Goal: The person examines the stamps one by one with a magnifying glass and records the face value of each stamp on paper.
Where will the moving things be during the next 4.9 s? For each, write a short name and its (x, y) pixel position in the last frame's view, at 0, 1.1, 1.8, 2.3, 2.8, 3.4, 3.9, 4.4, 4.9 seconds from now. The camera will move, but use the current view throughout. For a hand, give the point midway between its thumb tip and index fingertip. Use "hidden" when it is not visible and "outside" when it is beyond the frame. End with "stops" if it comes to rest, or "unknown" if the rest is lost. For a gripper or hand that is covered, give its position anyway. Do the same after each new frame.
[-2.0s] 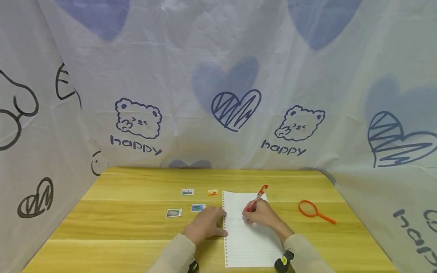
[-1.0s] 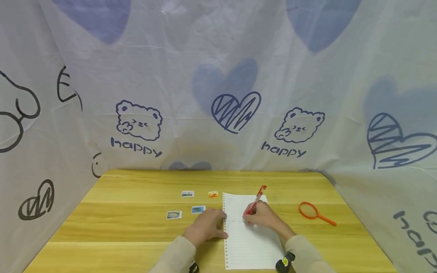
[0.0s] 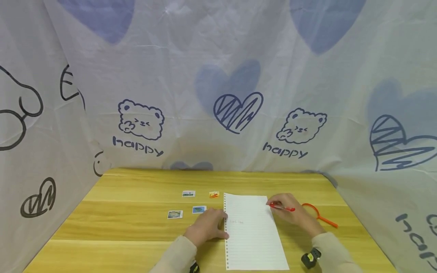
red pen: (281, 207) (286, 220) (288, 225) (293, 226) stops
right hand: (265, 202) (276, 203) (280, 207) (284, 209) (284, 210) (284, 211) (283, 210) (287, 200) (298, 203)

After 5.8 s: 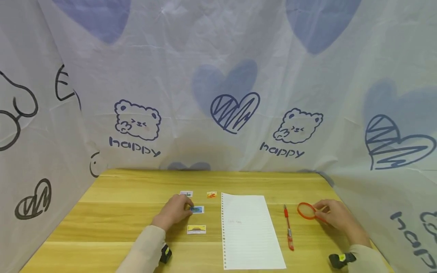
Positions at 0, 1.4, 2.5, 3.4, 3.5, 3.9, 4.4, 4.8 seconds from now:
orange-red magnifying glass: (315, 215) (313, 215) (277, 201) (250, 199) (247, 198) (238, 197) (227, 198) (220, 201)
right hand: (308, 207) (310, 212) (276, 200) (250, 197) (248, 196) (239, 196) (229, 196) (222, 198)

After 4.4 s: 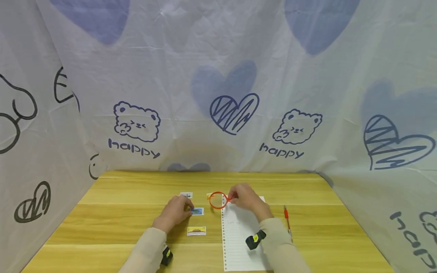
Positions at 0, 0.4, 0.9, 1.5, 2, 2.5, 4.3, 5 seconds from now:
orange-red magnifying glass: (227, 199) (220, 202) (215, 205) (213, 206) (213, 206) (219, 201) (290, 203) (305, 207)
right hand: (229, 197) (222, 199) (216, 202) (215, 203) (214, 203) (220, 199) (288, 202) (302, 206)

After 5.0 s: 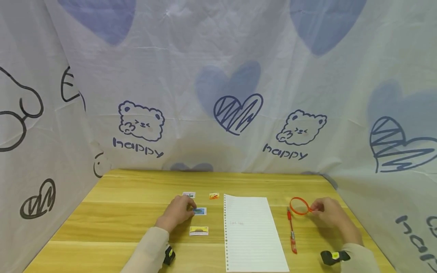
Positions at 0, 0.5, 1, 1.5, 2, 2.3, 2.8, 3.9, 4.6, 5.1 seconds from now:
orange-red magnifying glass: (309, 209) (313, 212) (317, 216) stops
right hand: (306, 208) (310, 210) (314, 213) (314, 215) (314, 215) (314, 216) (313, 208) (286, 209) (284, 213) (284, 215)

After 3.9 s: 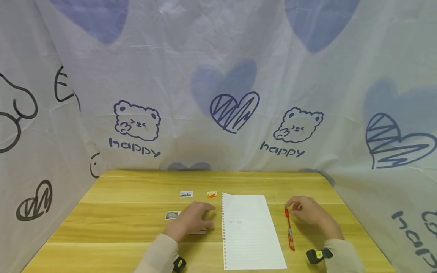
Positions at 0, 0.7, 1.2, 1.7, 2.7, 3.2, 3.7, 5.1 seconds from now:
red pen: (289, 227) (289, 227) (289, 228) (287, 228) (283, 227) (286, 227) (284, 216) (277, 200)
left hand: (213, 212) (225, 225) stops
right hand: (283, 207) (282, 211) (282, 212) (282, 213) (281, 214) (283, 213) (282, 209) (263, 201)

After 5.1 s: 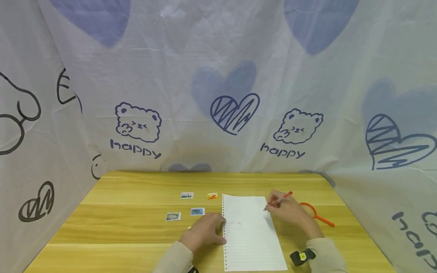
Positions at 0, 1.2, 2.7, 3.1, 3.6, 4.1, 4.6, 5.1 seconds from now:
red pen: (278, 201) (266, 209) stops
right hand: (264, 202) (246, 214) stops

